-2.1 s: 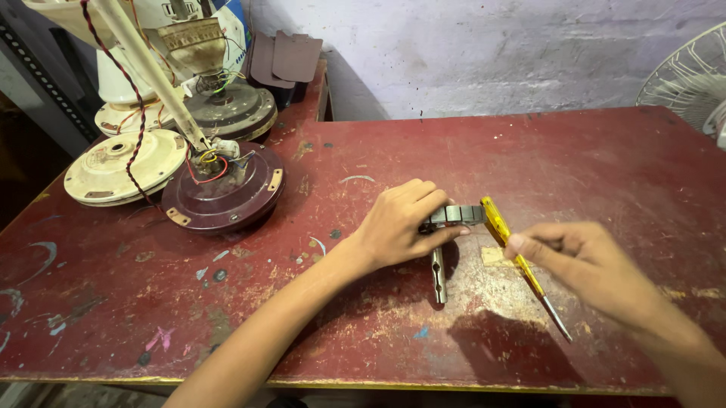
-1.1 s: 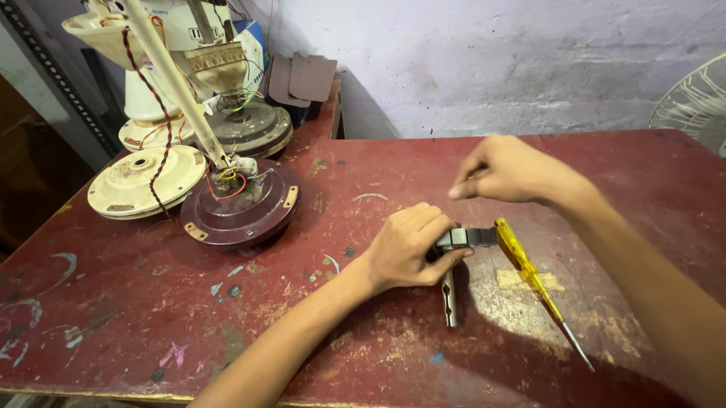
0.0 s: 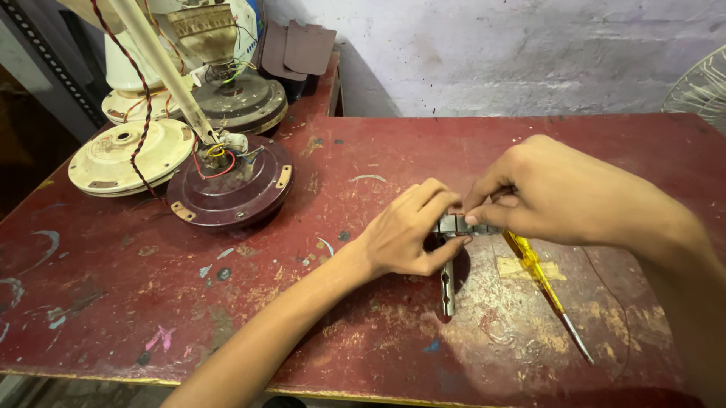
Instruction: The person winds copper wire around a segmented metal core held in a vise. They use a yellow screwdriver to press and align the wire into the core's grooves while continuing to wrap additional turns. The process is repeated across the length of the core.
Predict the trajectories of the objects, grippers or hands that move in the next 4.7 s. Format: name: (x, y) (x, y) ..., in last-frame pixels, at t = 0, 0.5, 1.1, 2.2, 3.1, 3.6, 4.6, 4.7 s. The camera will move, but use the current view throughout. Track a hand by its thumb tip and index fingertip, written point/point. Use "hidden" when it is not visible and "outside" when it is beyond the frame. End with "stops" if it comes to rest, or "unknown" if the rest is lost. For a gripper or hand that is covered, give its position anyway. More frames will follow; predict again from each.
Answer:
thin copper wire: (464, 216) (464, 237) (461, 239) (513, 260) (514, 199) (483, 184) (472, 182) (488, 190)
left hand: (462, 245)/(458, 203) (460, 246)/(452, 220) (462, 245)/(451, 220) (454, 244)/(453, 218) (462, 246)/(455, 219) (470, 245)/(456, 218) (460, 244)/(455, 211) (460, 242)/(452, 205)
right hand: (475, 219)/(471, 207) (482, 247)/(487, 242) (481, 243)/(471, 245) (575, 298)/(579, 279) (534, 186)/(551, 168) (498, 157)/(505, 138) (493, 192)/(441, 168) (498, 219)/(453, 181)

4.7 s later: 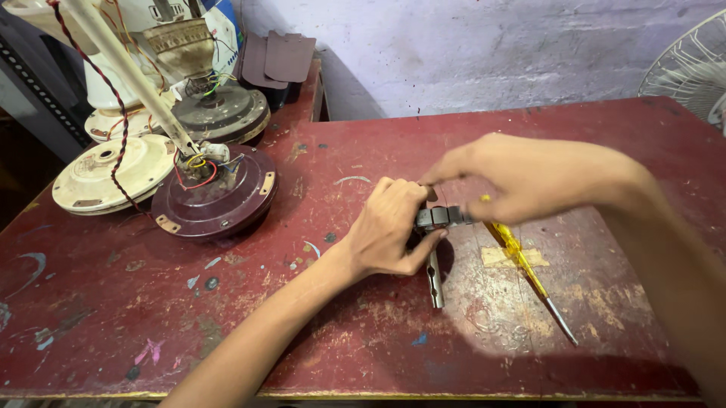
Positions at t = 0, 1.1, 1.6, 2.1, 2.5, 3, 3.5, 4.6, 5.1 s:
thin copper wire: (463, 181) hidden hidden hidden hidden hidden (514, 205) (460, 226) (458, 233)
left hand: (440, 234)/(429, 198) (423, 239)/(412, 207) (425, 244)/(420, 207) (425, 245)/(419, 209) (425, 244)/(416, 213) (430, 242)/(423, 209) (442, 235)/(441, 207) (446, 231)/(436, 176) (446, 237)/(439, 210)
right hand: (474, 209)/(429, 175) (446, 233)/(439, 204) (447, 235)/(464, 204) (448, 240)/(460, 208) (449, 230)/(460, 210) (455, 235)/(461, 209) (478, 188)/(481, 154) (502, 229)/(484, 230) (516, 264)/(506, 266)

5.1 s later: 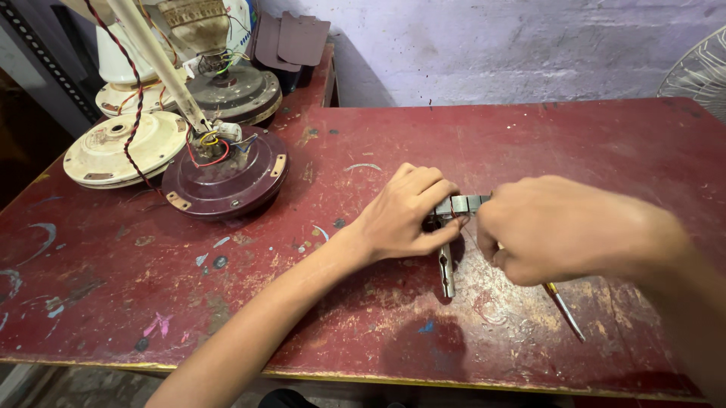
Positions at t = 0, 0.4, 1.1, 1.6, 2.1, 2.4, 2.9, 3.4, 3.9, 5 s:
thin copper wire: (472, 222) (455, 226) (469, 237) (481, 245) (501, 207) (495, 195) (461, 181) (447, 181) (454, 185) (454, 220)
left hand: (459, 226)/(455, 197) (445, 228)/(459, 193) (451, 231)/(458, 192) (454, 228)/(460, 192) (455, 224)/(456, 196) (457, 225)/(456, 196) (461, 222)/(453, 195) (459, 223)/(458, 194) (455, 221)/(447, 151) (444, 224)/(457, 193)
right hand: (530, 255)/(519, 257) (456, 288)/(454, 284) (457, 306)/(459, 301) (517, 255)/(535, 253) (524, 196)/(540, 188) (524, 181)/(535, 165) (469, 160)/(469, 156) (462, 169)/(456, 166) (453, 181)/(463, 174) (499, 256)/(494, 248)

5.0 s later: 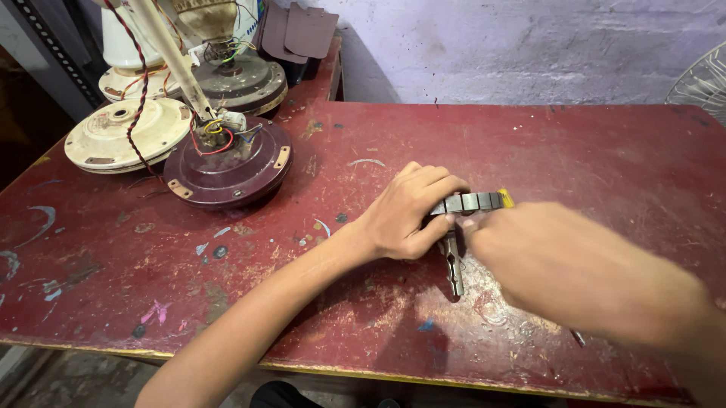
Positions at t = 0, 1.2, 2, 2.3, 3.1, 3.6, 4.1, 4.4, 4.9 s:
thin copper wire: (459, 220) (498, 267) (505, 338) (509, 347) (468, 264) stops
left hand: (449, 224)/(463, 193) (444, 225)/(470, 160) (443, 226)/(464, 176) (447, 225)/(466, 178) (448, 225)/(466, 182) stops
right hand: (503, 258)/(498, 250) (531, 162)/(524, 156) (461, 220)/(467, 189) (464, 221)/(464, 191) (463, 222)/(465, 195) (465, 225)/(461, 191) (457, 217)/(467, 196) (465, 221)/(468, 193) (469, 224)/(469, 191)

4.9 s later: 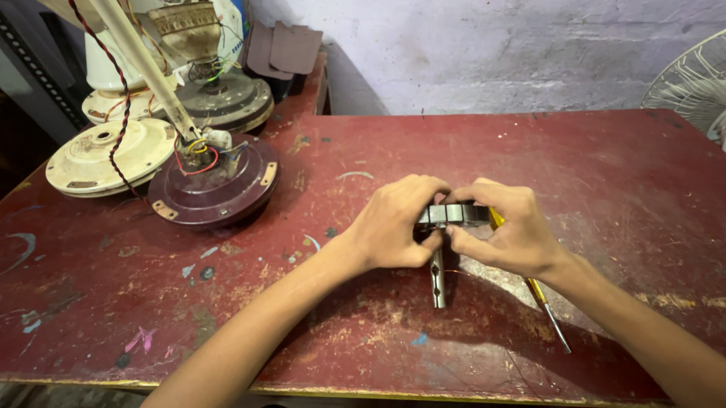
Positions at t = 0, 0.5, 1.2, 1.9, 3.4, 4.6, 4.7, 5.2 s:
yellow screwdriver: (530, 281) (530, 281) (530, 281) (530, 281) (594, 162) (577, 232) (569, 226) (532, 292)
thin copper wire: (457, 271) (457, 270) (459, 271) (455, 270) (456, 266) (482, 274) stops
right hand: (453, 232)/(451, 200) (453, 229)/(454, 199) (453, 234)/(446, 206) (450, 235)/(443, 207) (596, 139)/(625, 133) (542, 221)/(629, 192) (539, 218)/(603, 190) (488, 269)/(500, 267)

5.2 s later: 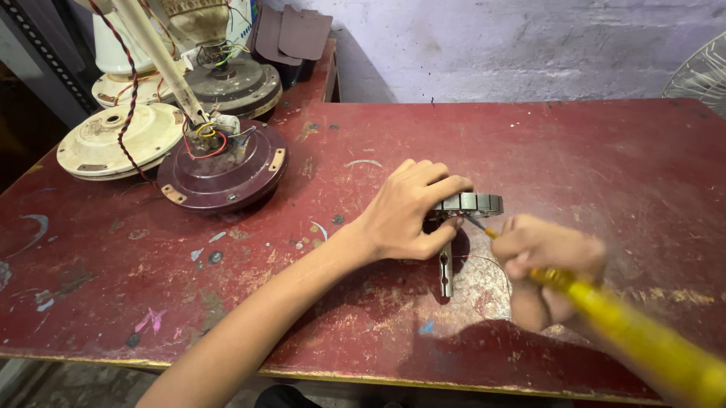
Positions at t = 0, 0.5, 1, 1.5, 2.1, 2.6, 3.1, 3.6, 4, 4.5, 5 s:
yellow screwdriver: (561, 283) (575, 178) (563, 193) (609, 149) (589, 118) (585, 117) (554, 102) (537, 128) (552, 163) (569, 111) (522, 189)
thin copper wire: (491, 262) (511, 258) (507, 253) (488, 261) (493, 262) (491, 263) (494, 264) (512, 261) (507, 263) (494, 253) (516, 268)
left hand: (451, 226)/(466, 186) (457, 226)/(460, 190) (470, 217)/(454, 190) (462, 221)/(440, 201) (462, 220)/(444, 200) (462, 220)/(448, 199) (464, 220)/(457, 191) (465, 217)/(461, 185) (463, 219)/(459, 191) (462, 218)/(454, 197) (467, 222)/(464, 194)
right hand: (502, 261)/(516, 258) (533, 180)/(542, 184) (525, 189)/(535, 181) (589, 138)/(589, 139) (567, 113)/(564, 122) (560, 118)/(557, 124) (521, 110)/(526, 114) (495, 142)/(505, 152) (516, 159)/(517, 164) (558, 123)/(561, 128) (529, 198)/(533, 192)

